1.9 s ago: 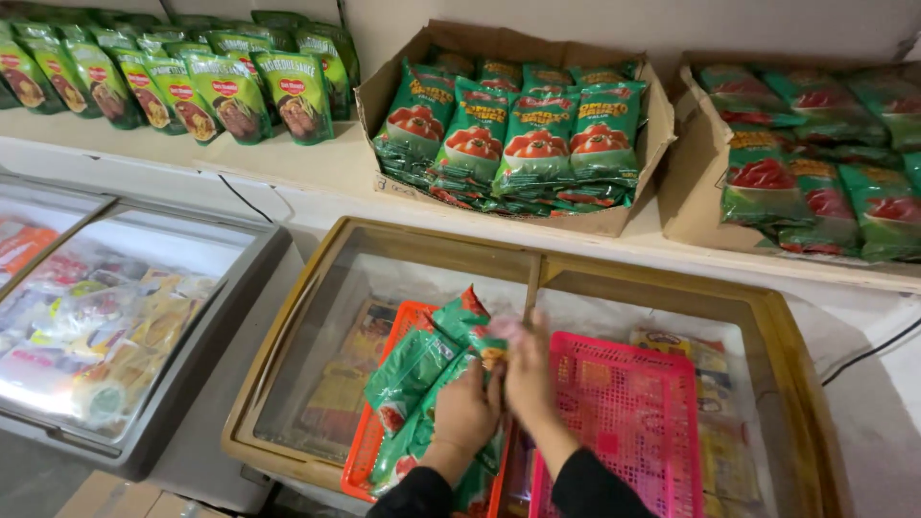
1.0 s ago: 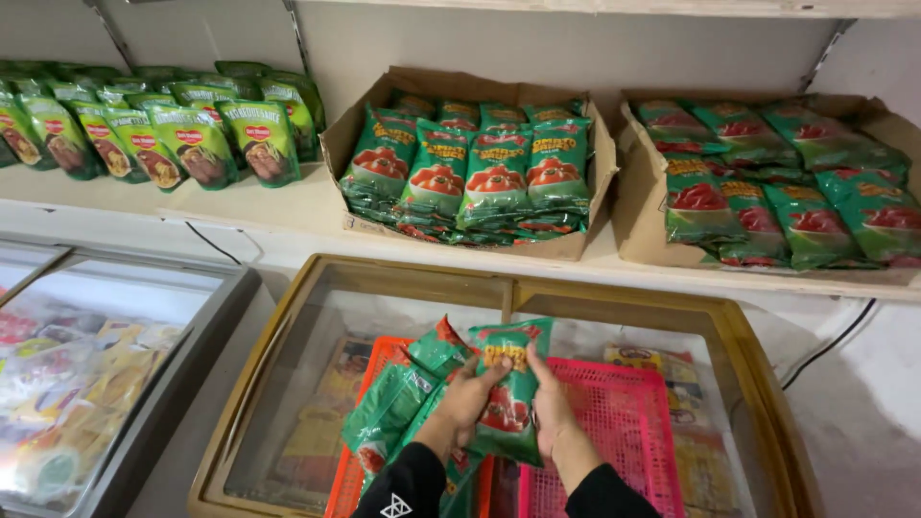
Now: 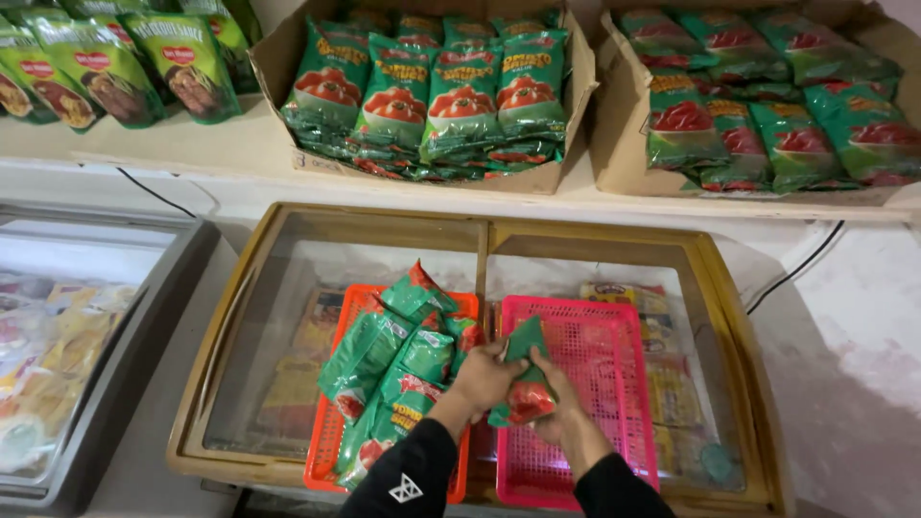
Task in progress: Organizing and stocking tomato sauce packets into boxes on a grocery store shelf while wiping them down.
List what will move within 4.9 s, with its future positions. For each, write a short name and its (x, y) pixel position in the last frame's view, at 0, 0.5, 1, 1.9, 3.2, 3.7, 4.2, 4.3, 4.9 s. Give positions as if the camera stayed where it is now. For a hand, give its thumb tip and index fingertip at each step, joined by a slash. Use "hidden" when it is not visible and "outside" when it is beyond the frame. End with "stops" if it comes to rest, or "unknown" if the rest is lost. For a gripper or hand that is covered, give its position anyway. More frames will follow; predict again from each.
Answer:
pink cloth: hidden hidden hidden hidden (498, 289) (536, 259) outside outside outside
green tomato sauce packet: (525, 374) (511, 377) (527, 358) (489, 380) (492, 199) outside outside outside outside
left hand: (529, 365)/(524, 358) (500, 341)/(521, 378) (528, 308)/(525, 350) (480, 335)/(465, 347) (463, 186)/(488, 186) (507, 180)/(502, 154) outside outside outside
right hand: (530, 348)/(518, 365) (493, 348)/(519, 348) (520, 332)/(528, 359) (494, 336)/(511, 368) (524, 180)/(510, 103) outside outside outside outside

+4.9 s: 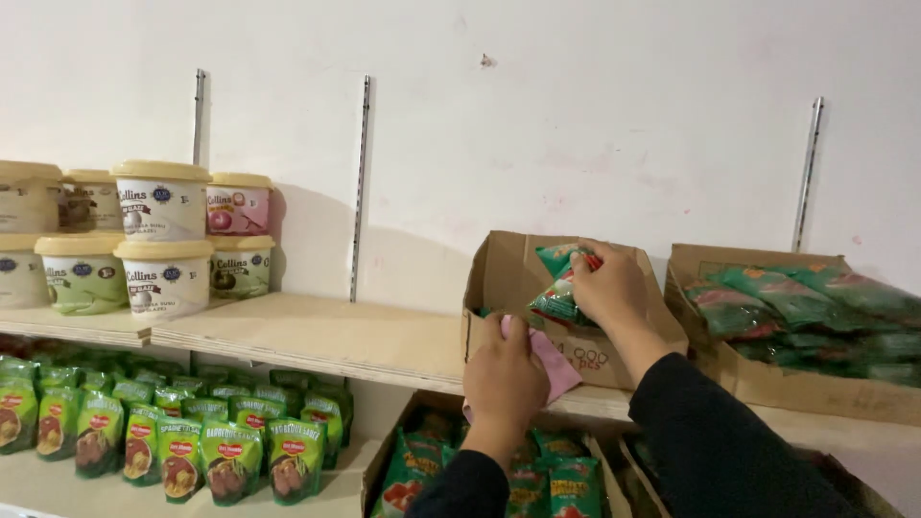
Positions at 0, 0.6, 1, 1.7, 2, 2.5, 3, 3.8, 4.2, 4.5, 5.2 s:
pink cloth: (553, 366) (553, 372) (555, 374) (556, 383) (552, 383) (537, 364) (565, 383) outside outside outside outside
green tomato sauce packet: (564, 283) (550, 328) (547, 325) (535, 329) (543, 324) (588, 345) (588, 345) hidden hidden hidden hidden
left hand: (529, 348)/(520, 333) (527, 359)/(521, 339) (528, 355)/(520, 339) (528, 363)/(522, 348) (528, 360)/(519, 342) (532, 359)/(524, 343) (532, 390)/(531, 329) outside outside outside outside
right hand: (579, 259)/(578, 247) (561, 322)/(569, 333) (540, 333)/(556, 338) (527, 331)/(554, 343) (532, 325)/(553, 346) (549, 345)/(551, 334) (576, 462)/(599, 389) outside outside outside outside

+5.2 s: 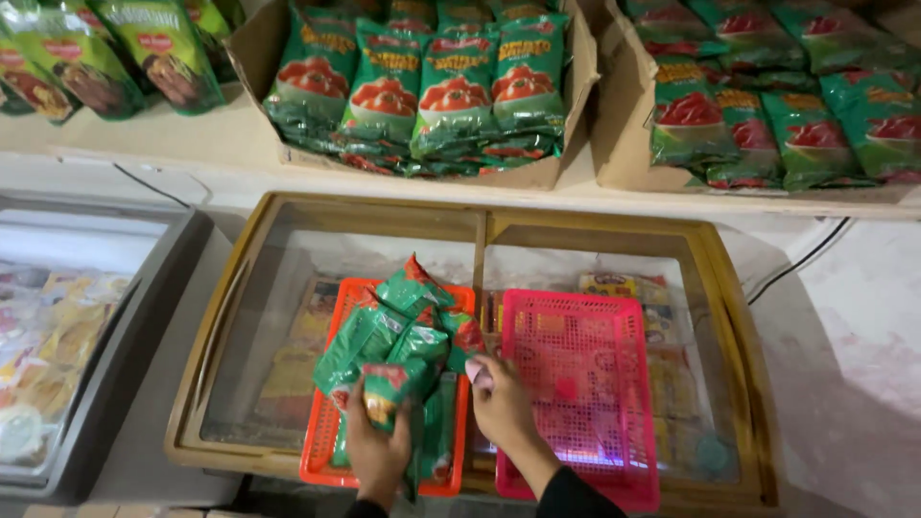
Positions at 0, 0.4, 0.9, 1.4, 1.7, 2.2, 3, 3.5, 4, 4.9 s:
pink cloth: (478, 373) (497, 325) (556, 294) (561, 297) (596, 308) (554, 246) (514, 275) (567, 276) (526, 271) (450, 263)
green tomato sauce packet: (389, 400) (470, 344) (522, 378) (522, 321) (552, 323) (539, 334) (533, 356) (522, 294) (531, 326) (532, 332)
left hand: (404, 408)/(364, 378) (460, 311)/(473, 313) (521, 336)/(542, 355) (486, 301)/(497, 302) (517, 282)/(498, 296) (509, 275)/(521, 291) (489, 303)/(486, 306) (447, 267)/(488, 259) (493, 277)/(527, 293) (443, 248)/(420, 255)
right hand: (485, 384)/(475, 360) (479, 322)/(486, 309) (555, 308)/(551, 292) (522, 312)/(541, 312) (591, 288)/(554, 296) (543, 281)/(541, 260) (528, 308)/(542, 316) (585, 268)/(554, 269) (529, 303)/(510, 309) (546, 310)/(529, 314)

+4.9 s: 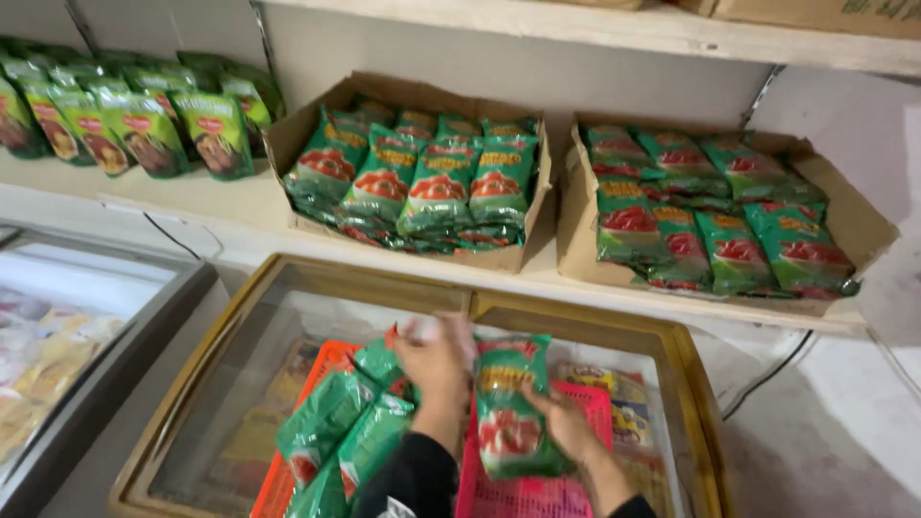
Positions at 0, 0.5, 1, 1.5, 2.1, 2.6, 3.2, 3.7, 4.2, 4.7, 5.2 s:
pink cloth: (443, 334) (466, 358) (467, 334) (457, 302) hidden hidden hidden outside outside outside outside
green tomato sauce packet: (514, 406) (502, 394) (483, 387) (466, 372) (495, 169) outside outside outside outside outside outside
left hand: (439, 319)/(417, 323) (471, 354)/(458, 345) (464, 330)/(461, 328) (450, 294)/(444, 307) (463, 37)/(455, 62) outside outside outside outside outside outside
right hand: (529, 388)/(514, 391) (513, 376)/(514, 361) (497, 370)/(475, 372) (474, 331)/(453, 345) (443, 118)/(442, 97) outside outside outside outside outside outside

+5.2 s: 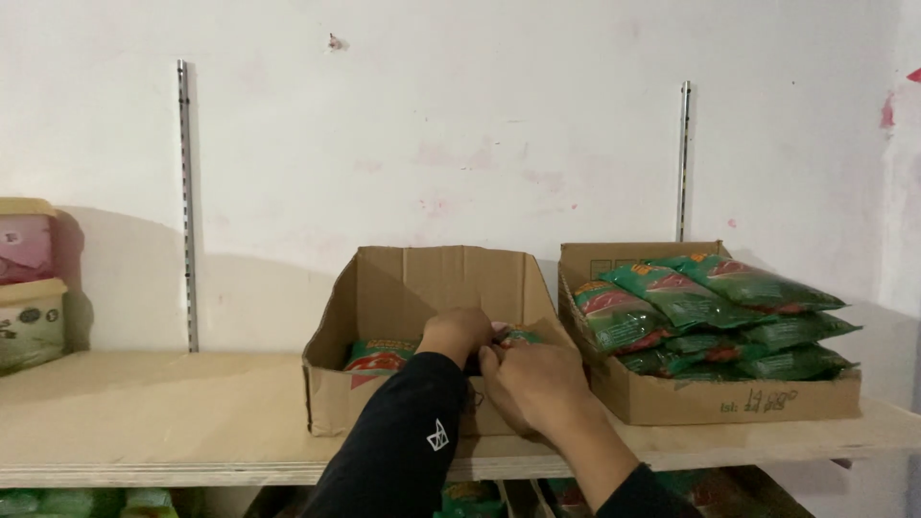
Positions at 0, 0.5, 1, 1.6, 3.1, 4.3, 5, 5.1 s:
pink cloth: (498, 329) (459, 305) (451, 363) (429, 511) outside outside outside outside
green tomato sauce packet: (521, 340) (505, 349) (508, 373) (508, 373) hidden hidden hidden hidden
left hand: (499, 331)/(476, 339) (455, 313)/(427, 333) (465, 391)/(436, 344) outside/(425, 492) outside outside outside outside
right hand: (489, 355)/(517, 395) (511, 376)/(513, 401) (511, 433)/(515, 377) outside/(491, 490) outside outside outside outside

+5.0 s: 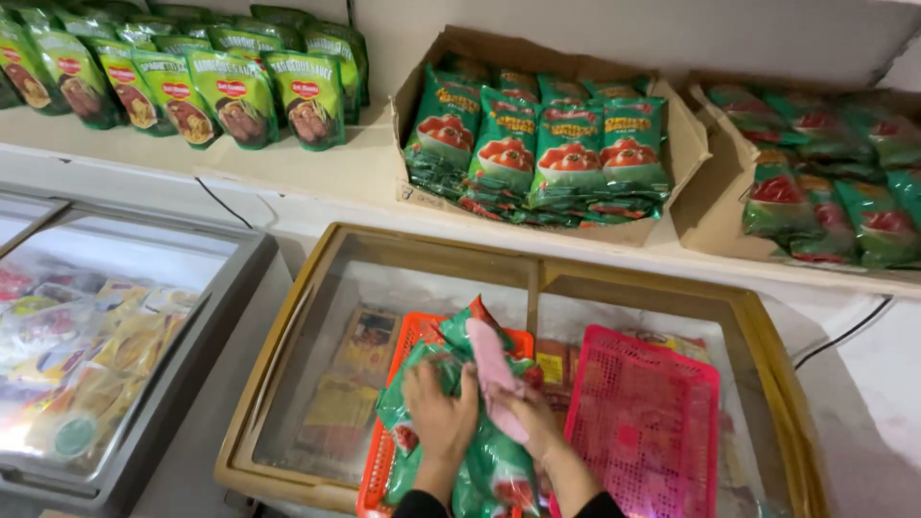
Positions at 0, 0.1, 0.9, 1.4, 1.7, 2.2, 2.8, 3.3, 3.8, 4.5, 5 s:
pink cloth: (494, 374) (485, 395) (490, 352) (504, 377) (498, 371) (487, 362) (474, 350) hidden hidden hidden hidden
green tomato sauce packet: (489, 453) (493, 463) (502, 398) (518, 393) (504, 411) (499, 386) (490, 431) (501, 380) (535, 317) (623, 86) outside
left hand: (470, 370)/(445, 359) (483, 373)/(463, 352) (485, 362)/(484, 345) (510, 376)/(511, 361) (472, 367)/(499, 374) (480, 345)/(490, 359) (472, 348)/(480, 348) (462, 406)/(477, 425) unknown
right hand: (497, 392)/(492, 386) (485, 403)/(474, 396) (505, 371)/(484, 385) (520, 383)/(504, 383) (511, 380)/(504, 391) (522, 379)/(518, 352) (492, 407)/(503, 430) (511, 364)/(505, 376) (556, 287)/(539, 292) outside/(606, 82) outside

